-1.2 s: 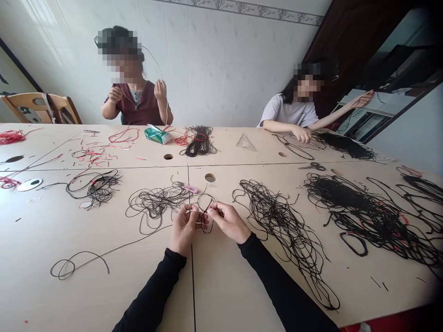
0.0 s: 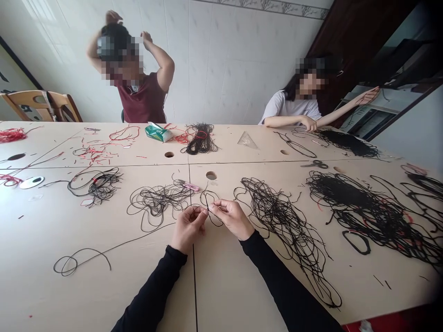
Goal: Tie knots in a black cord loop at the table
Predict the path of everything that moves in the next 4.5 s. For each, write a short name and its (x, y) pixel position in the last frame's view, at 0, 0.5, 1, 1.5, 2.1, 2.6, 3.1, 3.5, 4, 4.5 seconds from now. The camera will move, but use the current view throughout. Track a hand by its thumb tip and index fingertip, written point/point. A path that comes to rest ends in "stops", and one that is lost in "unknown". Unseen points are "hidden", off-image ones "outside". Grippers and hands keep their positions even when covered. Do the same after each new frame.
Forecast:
left hand: (210, 209)/(207, 214) (207, 207)/(204, 214) (209, 210)/(206, 214) (210, 210)/(206, 212) (207, 207)/(204, 213) (191, 202)/(193, 206) (210, 211)/(207, 215) stops

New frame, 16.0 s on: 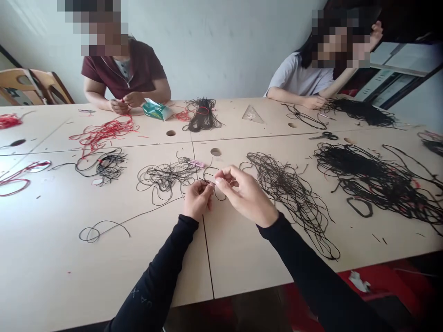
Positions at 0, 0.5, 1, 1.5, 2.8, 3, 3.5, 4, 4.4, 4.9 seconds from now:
black cord loop with long tail: (213, 183) (215, 193) (210, 200) (211, 199) (227, 221) (234, 236) (229, 263) (221, 244) (214, 247) (218, 255)
pink lighter: (197, 164) (197, 164) (194, 162) (219, 148) (236, 150) stops
left hand: (217, 182)/(210, 191) (219, 194)/(213, 204) (215, 200)/(211, 210) (215, 201)/(212, 210) (180, 222)/(174, 214) (185, 257)/(186, 249) (225, 268)/(224, 264) (219, 242)/(217, 241) (216, 242)/(216, 249) (211, 242)/(211, 245)
right hand: (221, 181)/(217, 181) (223, 193)/(219, 192) (200, 166)/(199, 165) (227, 154)/(226, 156) (231, 226)/(230, 232) (237, 244)/(236, 249) (230, 275)/(226, 276) (220, 237)/(215, 232) (209, 234)/(211, 246) (346, 168)/(328, 192)

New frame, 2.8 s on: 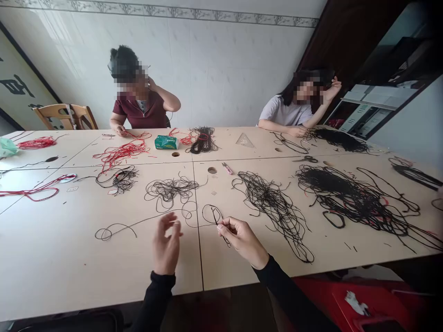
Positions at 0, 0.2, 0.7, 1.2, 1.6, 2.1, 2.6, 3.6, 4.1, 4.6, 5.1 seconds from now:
black cord loop with long tail: (216, 221) (220, 232) (215, 252) (210, 239) (205, 242) (206, 242) (207, 242) (201, 244) (203, 238) (206, 231) (207, 230)
left hand: (179, 219)/(175, 216) (182, 245)/(183, 244) (211, 254)/(212, 254) (208, 236)/(208, 239) (206, 237)/(207, 246) (202, 236)/(203, 241) (200, 235)/(202, 241) (196, 235)/(198, 238) (195, 233)/(198, 237) (201, 225)/(202, 228) (203, 227)/(201, 224)
right hand: (218, 224)/(219, 232) (221, 236)/(222, 244) (215, 259)/(213, 263) (209, 231)/(207, 229) (201, 231)/(203, 241) (279, 178)/(276, 194) (237, 206)/(228, 204) (234, 184)/(238, 189) (222, 224)/(223, 228) (212, 224)/(212, 227) (209, 221)/(205, 227)

